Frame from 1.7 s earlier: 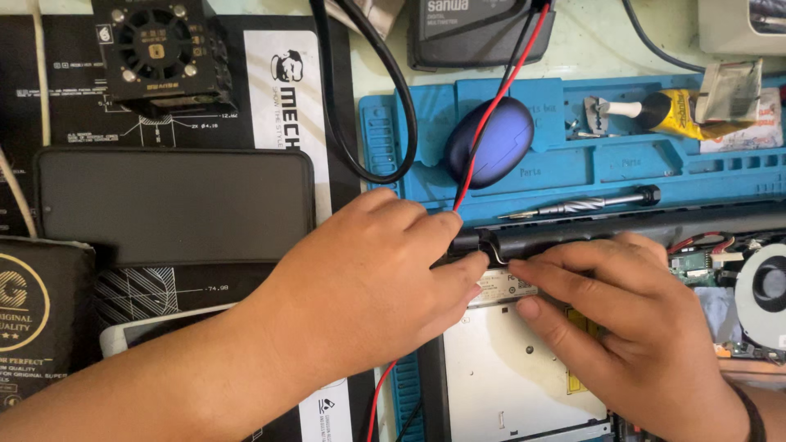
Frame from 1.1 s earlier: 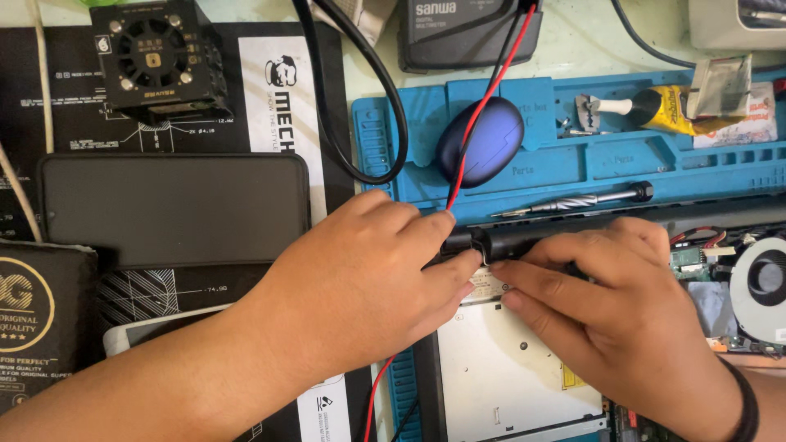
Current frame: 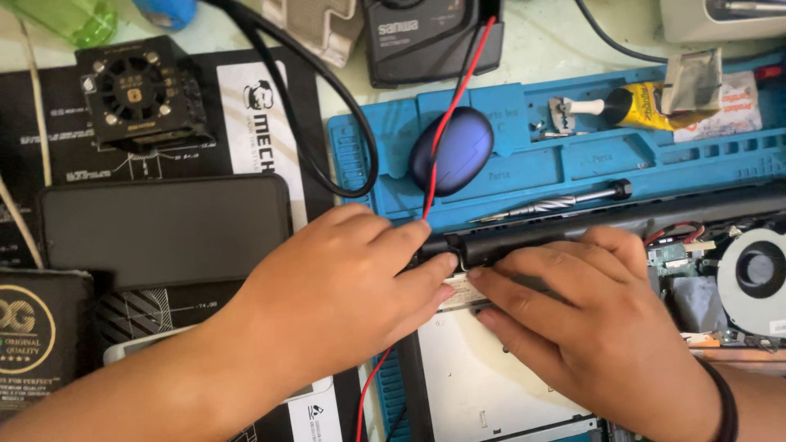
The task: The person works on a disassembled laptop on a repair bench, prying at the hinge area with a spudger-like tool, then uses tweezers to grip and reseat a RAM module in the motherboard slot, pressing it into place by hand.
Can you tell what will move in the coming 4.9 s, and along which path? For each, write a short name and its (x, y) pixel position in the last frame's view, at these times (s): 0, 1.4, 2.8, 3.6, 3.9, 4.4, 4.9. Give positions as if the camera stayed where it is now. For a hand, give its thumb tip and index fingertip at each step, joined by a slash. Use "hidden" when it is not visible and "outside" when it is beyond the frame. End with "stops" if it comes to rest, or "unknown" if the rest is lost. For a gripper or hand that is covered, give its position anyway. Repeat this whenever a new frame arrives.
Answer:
left hand: (439, 303)/(441, 261) (438, 298)/(441, 259) (446, 300)/(446, 261) (450, 246)/(473, 192) (429, 273)/(406, 266) (421, 296)/(405, 274) (421, 298)/(409, 279)
right hand: (487, 316)/(479, 278) (482, 317)/(475, 281) (476, 312)/(467, 278) (467, 325)/(464, 275) (462, 329)/(459, 275) (459, 330)/(458, 283) (460, 331)/(458, 283)

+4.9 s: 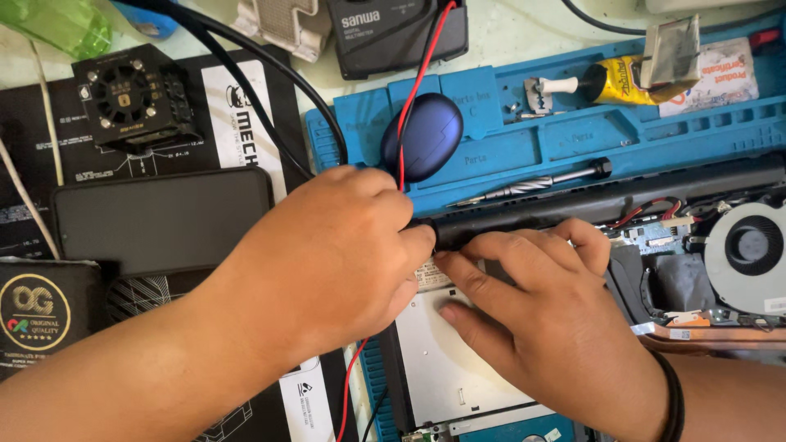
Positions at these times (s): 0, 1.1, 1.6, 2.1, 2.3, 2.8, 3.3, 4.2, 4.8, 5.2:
curved metal tweezers: hidden hidden hidden outside outside hidden hidden (711, 237) (619, 242) (562, 240)
left hand: (410, 283)/(398, 265) (389, 257)/(394, 229) (406, 242)/(404, 202) (368, 249)/(361, 208) (346, 288)/(334, 218) (365, 278)/(373, 235) (425, 222)/(413, 217) (423, 213)/(421, 229) (426, 226)/(432, 226) (433, 231)/(437, 225)
right hand: (449, 314)/(445, 268) (575, 292)/(568, 251) (601, 280)/(590, 250) (533, 375)/(517, 338) outside outside (752, 234)/(746, 208) (730, 272)/(725, 237) (600, 259)/(608, 216) (558, 263)/(571, 223)

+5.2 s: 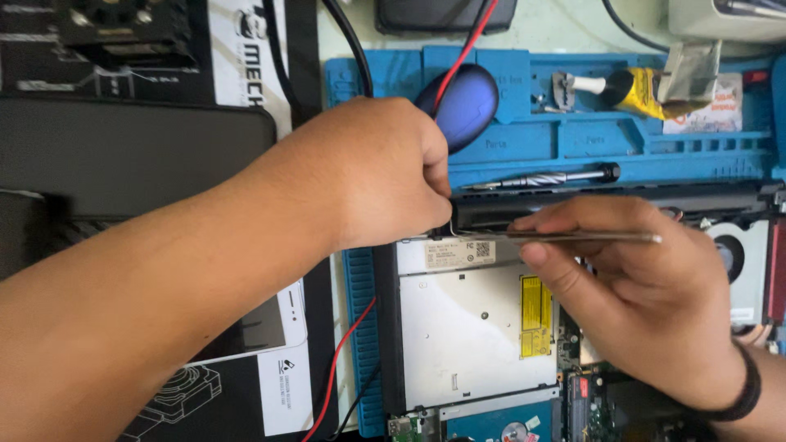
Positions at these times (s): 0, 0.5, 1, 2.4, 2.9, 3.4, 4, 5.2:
curved metal tweezers: (565, 237) (637, 254) (710, 248) (624, 290) (618, 295) (656, 286) (561, 284) (544, 286)
left hand: (429, 215)/(431, 210) (449, 227)/(446, 189) (481, 304)/(480, 258) (498, 277)/(499, 239) (494, 272)/(496, 252) (503, 272)/(499, 251) (487, 255)/(478, 258) (470, 271)/(468, 261)
right hand: (545, 259)/(562, 223) (604, 265)/(597, 252) (658, 247)/(641, 216) (594, 301)/(572, 260) (582, 304)/(570, 265) (592, 286)/(598, 259) (573, 292)/(545, 256) (564, 294)/(536, 260)

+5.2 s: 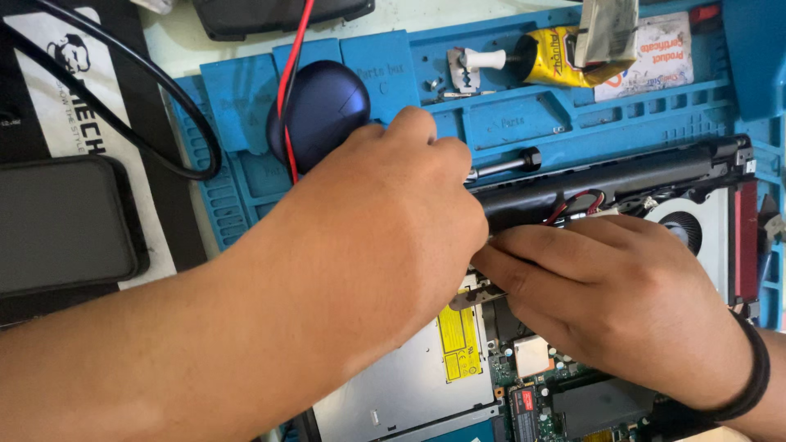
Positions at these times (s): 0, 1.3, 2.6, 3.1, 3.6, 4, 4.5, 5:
curved metal tweezers: (481, 295) (457, 284) (581, 192) (489, 234) (486, 266) (483, 293) (499, 287) (505, 253)
left hand: (408, 282)/(405, 272) (421, 272)/(416, 252) (352, 288)/(355, 253) (367, 286)/(353, 249) (373, 287)/(353, 239) (369, 294)/(358, 236) (381, 286)/(364, 234) (386, 278)/(360, 227)
right hand: (522, 288)/(484, 258) (495, 281)/(461, 246) (530, 222)/(518, 191) (455, 255)/(451, 220) (447, 272)/(441, 244) (451, 290)/(433, 258) (446, 283)/(447, 250) (453, 263)/(453, 232)

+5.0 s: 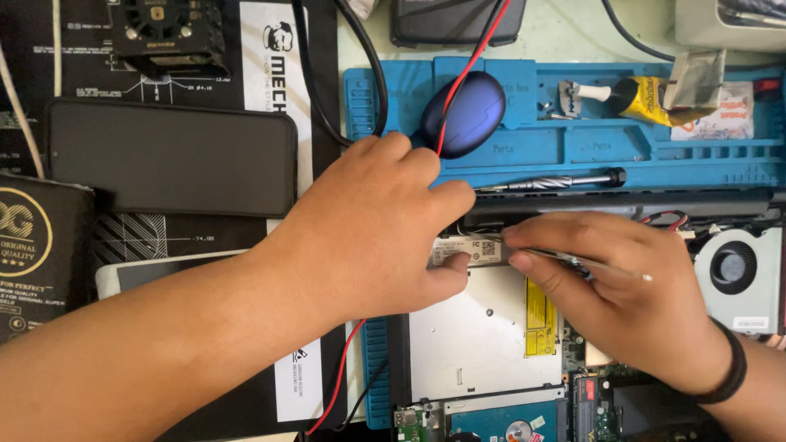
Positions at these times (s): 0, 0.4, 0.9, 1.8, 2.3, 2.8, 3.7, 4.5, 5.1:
curved metal tweezers: (571, 259) (566, 245) (566, 237) (551, 259) (543, 271) (537, 306) (555, 269) (590, 199) (500, 159)
left hand: (456, 268)/(441, 220) (437, 231)/(435, 223) (437, 233)/(438, 221) (452, 235)/(439, 215) (439, 229)/(436, 219) (441, 222)/(438, 216) (451, 223)/(437, 213) (431, 249)/(446, 212) (418, 239)/(438, 175)
right hand: (518, 265)/(525, 235) (519, 256)/(524, 232) (522, 256)/(521, 231) (510, 264)/(505, 238) (505, 272)/(508, 249) (507, 285)/(503, 266) (510, 268)/(512, 250) (534, 227)/(537, 211) (488, 210)/(523, 182)

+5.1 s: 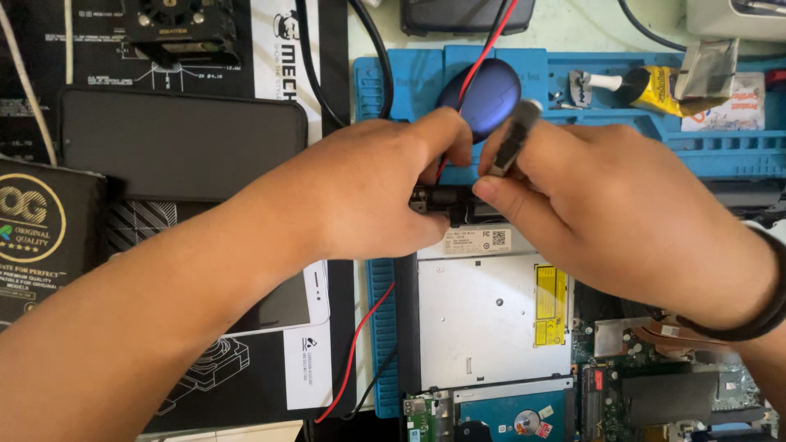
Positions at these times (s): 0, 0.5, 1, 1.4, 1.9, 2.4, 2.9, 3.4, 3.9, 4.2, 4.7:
curved metal tweezers: (507, 150) (488, 135) (500, 131) (500, 148) (509, 158) (499, 135) (510, 139) (490, 137) (466, 137) (486, 119) (472, 117)
left hand: (425, 230)/(444, 167) (446, 223)/(449, 179) (444, 226)/(443, 189) (443, 232)/(444, 192) (453, 236)/(453, 194) (449, 231)/(457, 196) (463, 237)/(467, 191) (474, 300)/(458, 240) (468, 312)/(455, 228) (466, 309)/(460, 221) (453, 295)/(447, 227)
right hand: (495, 201)/(530, 173) (484, 185)/(515, 163) (487, 189)/(517, 164) (492, 199)/(522, 176) (498, 200)/(513, 174) (494, 187)/(519, 166) (497, 190)/(512, 166) (483, 188)/(526, 173) (467, 189)/(492, 171) (469, 177)/(509, 155) (459, 167)/(451, 158)

